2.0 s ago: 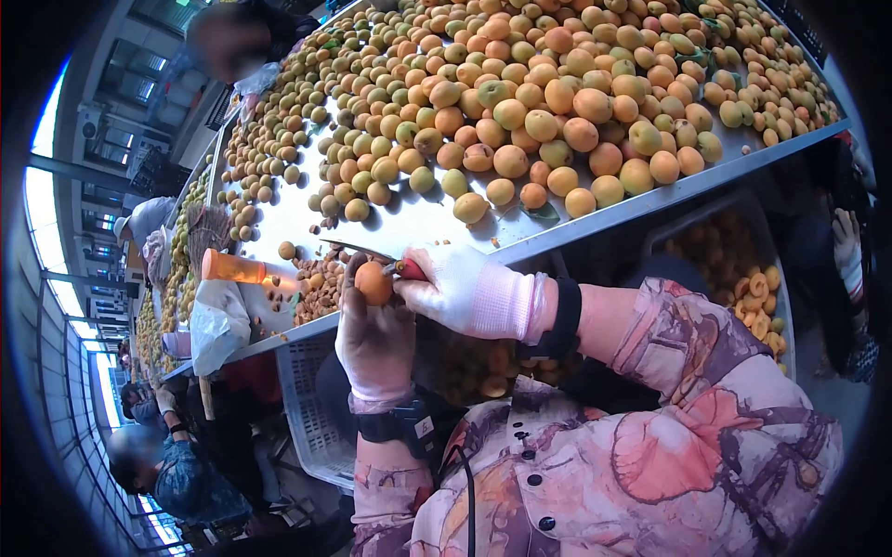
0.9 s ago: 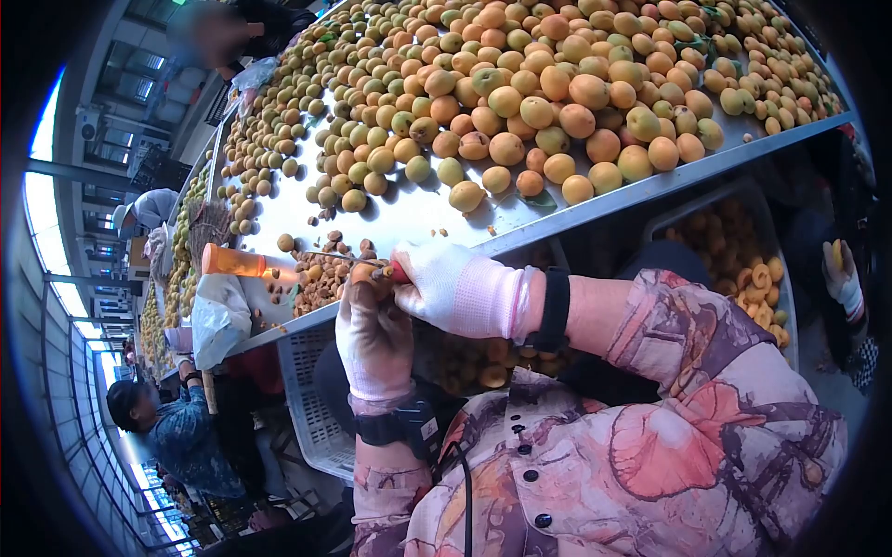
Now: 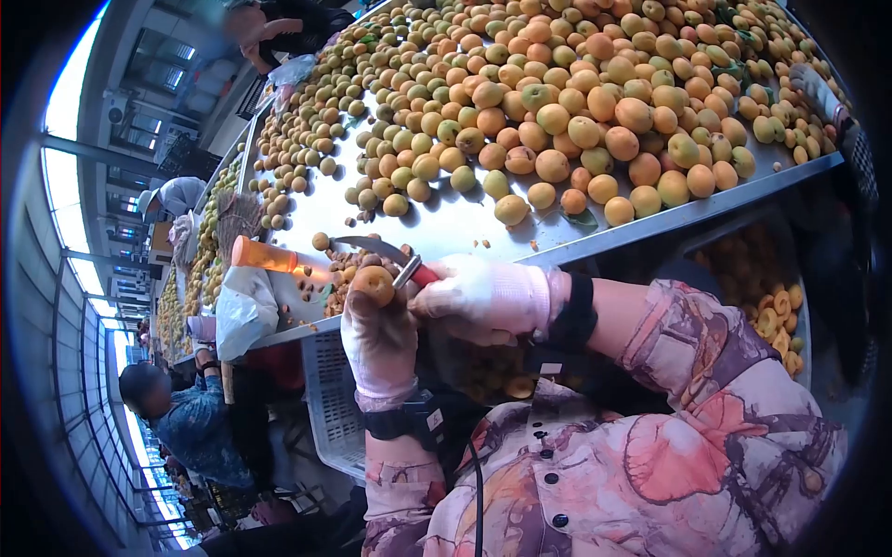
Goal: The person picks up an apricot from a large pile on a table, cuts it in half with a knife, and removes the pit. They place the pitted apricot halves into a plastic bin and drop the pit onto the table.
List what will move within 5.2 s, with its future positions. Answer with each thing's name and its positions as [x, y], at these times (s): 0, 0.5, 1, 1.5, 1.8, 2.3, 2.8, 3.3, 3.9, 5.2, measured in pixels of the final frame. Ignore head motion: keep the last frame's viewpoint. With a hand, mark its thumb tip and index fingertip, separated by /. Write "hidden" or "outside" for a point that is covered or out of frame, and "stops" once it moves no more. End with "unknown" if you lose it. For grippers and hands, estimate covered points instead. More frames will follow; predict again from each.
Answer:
red-handled curved knife: [404, 263] [400, 291] [403, 288] [411, 272] [413, 270] [423, 225] [407, 244] [394, 240] [418, 188] [417, 217]
orange apricot: [372, 285] [379, 292] [373, 288] [384, 266] [384, 260] [407, 278] [422, 294] [396, 301] [411, 275] [425, 272]
left hand: [347, 302]/[373, 258] [360, 300]/[373, 270] [386, 297]/[329, 247] [384, 271]/[379, 243] [372, 266]/[386, 243] [420, 293]/[397, 258] [404, 290]/[416, 262] [366, 302]/[388, 291] [418, 275]/[403, 248] [433, 291]/[413, 254]
right hand: [422, 309]/[425, 320] [426, 312]/[432, 300] [434, 304]/[437, 294] [434, 293]/[437, 283] [439, 291]/[442, 279] [418, 255]/[422, 264] [402, 275]/[422, 266] [392, 267]/[398, 270] [414, 210]/[416, 231] [411, 241]/[420, 251]

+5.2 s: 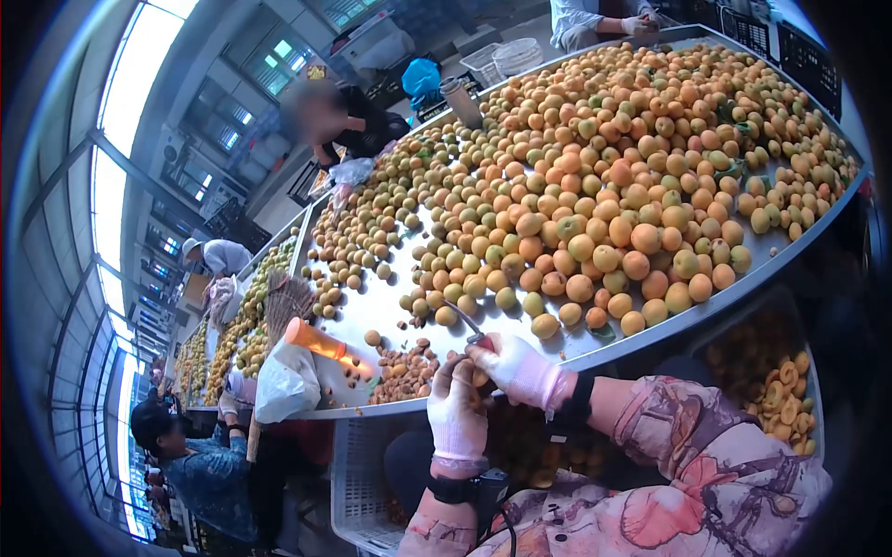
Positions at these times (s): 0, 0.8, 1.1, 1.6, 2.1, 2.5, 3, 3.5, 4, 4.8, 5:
red-handled curved knife: [474, 331] [464, 341] [468, 334] [532, 254] [552, 253] [499, 324] [491, 357] [483, 360] [484, 358] [480, 370] [480, 372]
orange apricot: [477, 373] [506, 448] hidden hidden hidden hidden hidden hidden hidden hidden hidden
yellow-green apricot: [545, 326] [545, 326] [541, 322] [535, 315] [529, 308] [468, 357] [471, 372] [475, 375] [474, 368] [461, 368] [461, 369]
left hand: [482, 388]/[468, 359] [504, 435]/[508, 419] [495, 430]/[495, 415] [537, 354]/[526, 339] [538, 318]/[525, 310] [449, 357]/[459, 332] [448, 377]/[464, 351] [463, 382]/[467, 354] [468, 371]/[471, 350] [458, 382]/[456, 354] [466, 383]/[449, 350]
right hand: [470, 350]/[473, 358] [464, 364]/[474, 364] [470, 353]/[476, 347] [523, 276]/[519, 277] [546, 276]/[541, 278] [514, 350]/[518, 340] [506, 378]/[506, 374] [500, 381]/[502, 374] [503, 374]/[501, 366] [499, 393]/[497, 390] [501, 394]/[500, 389]

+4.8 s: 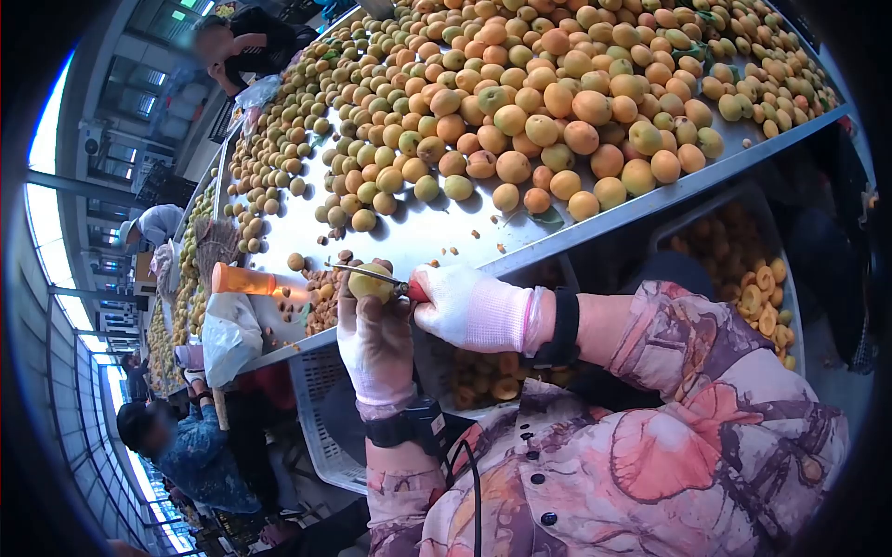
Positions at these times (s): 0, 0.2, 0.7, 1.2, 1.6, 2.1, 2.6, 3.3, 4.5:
red-handled curved knife: [392, 283] [393, 284] [392, 282] [394, 276] [393, 264] [398, 267] [391, 269] [394, 276] [404, 236]
yellow-green apricot: [371, 283] [372, 284] [367, 278] [360, 271] [360, 253] [374, 258] [364, 261] [363, 259] [336, 267]
left hand: [364, 303]/[362, 265] [375, 302]/[354, 262] [373, 290]/[348, 251] [381, 288]/[316, 238] [351, 265]/[345, 231] [373, 265]/[362, 239] [370, 268]/[346, 242] [344, 274]/[357, 247] [300, 275]/[330, 249]
right hand: [419, 309]/[419, 304] [423, 309]/[423, 302] [423, 302]/[426, 293] [431, 291]/[428, 284] [426, 284]/[424, 276] [426, 287]/[428, 282] [425, 290]/[426, 283] [427, 295]/[428, 284] [412, 261]/[415, 252]

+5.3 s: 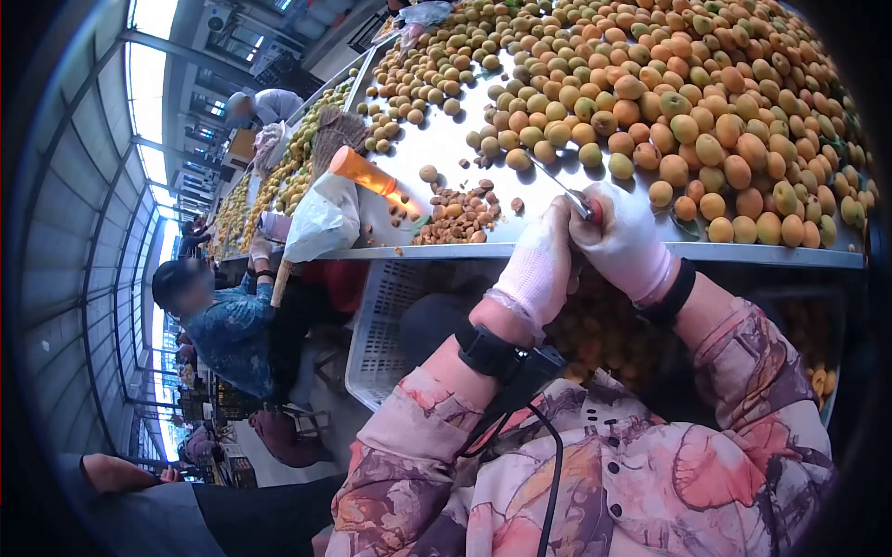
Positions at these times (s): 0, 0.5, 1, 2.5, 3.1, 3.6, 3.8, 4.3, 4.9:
red-handled curved knife: [571, 196] [595, 180] [630, 145] [541, 185] [578, 169] [655, 165] [652, 164] [580, 199] [565, 218]
yellow-green apricot: [537, 211] [539, 230] [568, 253] [536, 221] [586, 287] hidden hidden hidden hidden
large orange apricot: [673, 170] [673, 170] [673, 170] [673, 170] [673, 170] [631, 187] [611, 196] [552, 221] [524, 216]
left hand: [561, 202]/[586, 231] [513, 200]/[551, 224] [557, 239]/[571, 229] [484, 194]/[531, 194] [579, 254]/[586, 255] [602, 280]/[604, 274] [603, 265]/[606, 260] [548, 227]/[562, 209] [539, 226]/[540, 201]
right hand: [570, 220]/[581, 215] [581, 200]/[581, 214] [605, 169]/[591, 167] [536, 213]/[536, 193] [583, 188]/[586, 176] [673, 186]/[674, 178] [665, 195]/[667, 182] [587, 242]/[578, 191] [576, 245]/[583, 240]

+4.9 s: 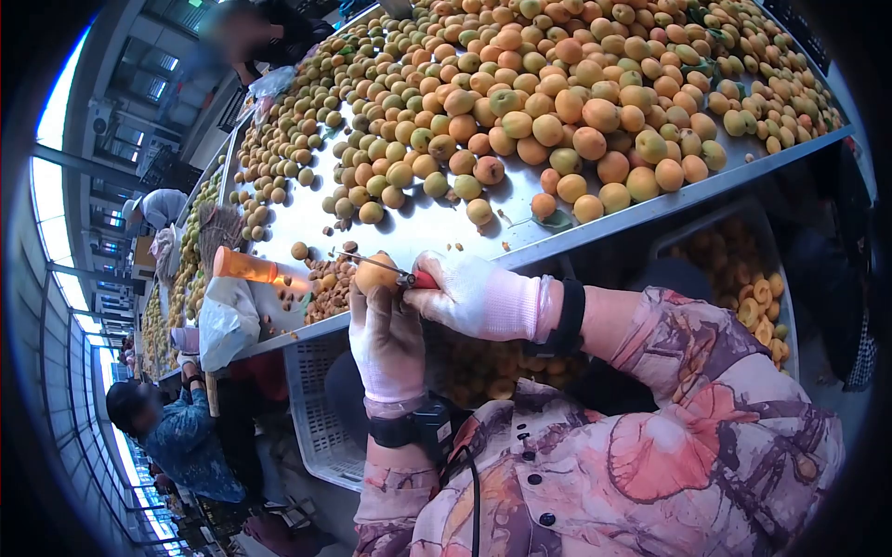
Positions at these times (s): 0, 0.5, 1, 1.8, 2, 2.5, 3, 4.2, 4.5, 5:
red-handled curved knife: [397, 273] [399, 275] [400, 267] [399, 278] [401, 276] [399, 276] [402, 279] [398, 284] [406, 284] [391, 248]
large orange apricot: [376, 274] [375, 274] [375, 259] [376, 266] [376, 265] [371, 264] [376, 268] [391, 290] [389, 292] [363, 290]
left hand: [376, 289]/[374, 262] [378, 286]/[376, 263] [378, 277]/[359, 244] [378, 284]/[335, 246] [388, 284]/[320, 245] [374, 281]/[329, 247] [388, 282]/[350, 251] [346, 284]/[382, 260] [351, 285]/[379, 268] [345, 286]/[348, 260]
right hand: [413, 296]/[424, 286] [408, 304]/[422, 300] [413, 296]/[422, 287] [419, 296]/[434, 288] [420, 296]/[431, 287] [424, 295]/[427, 283] [422, 296]/[425, 284] [415, 307]/[418, 295] [418, 301]/[423, 288] [396, 296]/[398, 304]

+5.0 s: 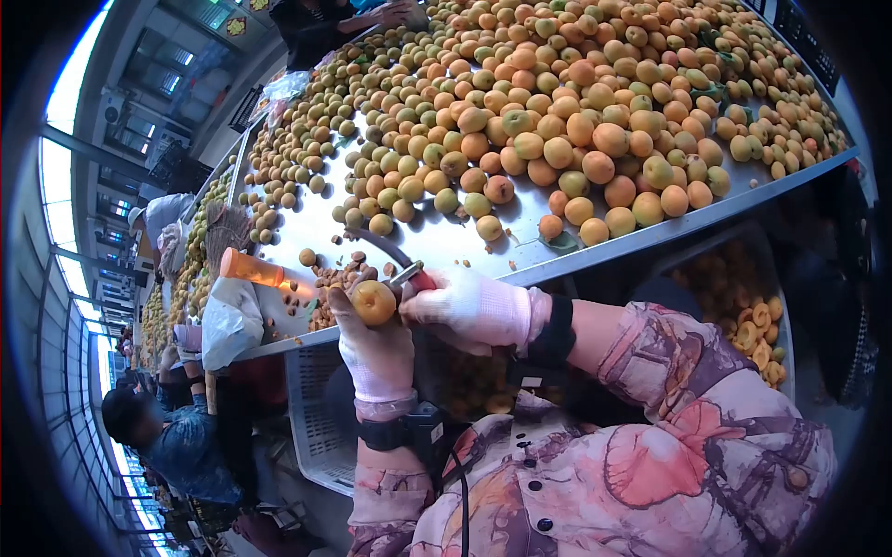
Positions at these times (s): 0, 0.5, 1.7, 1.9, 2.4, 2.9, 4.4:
red-handled curved knife: [404, 265] [413, 252] [402, 319] [402, 324] [450, 200] [462, 182] [487, 137]
large orange apricot: [372, 302] [411, 291] [392, 312] [389, 315] [420, 317] [427, 294] [367, 283]
left hand: [357, 299]/[359, 273] [368, 273]/[401, 262] [382, 269]/[423, 275] [354, 283]/[401, 295] [375, 290]/[417, 287] [379, 276]/[419, 266] [356, 254]/[374, 257]
right hand: [407, 311]/[407, 318] [405, 269]/[424, 272] [420, 319]/[421, 298] [415, 342]/[418, 325] [425, 218]/[418, 240] [436, 198]/[433, 222] [478, 160]/[485, 175]

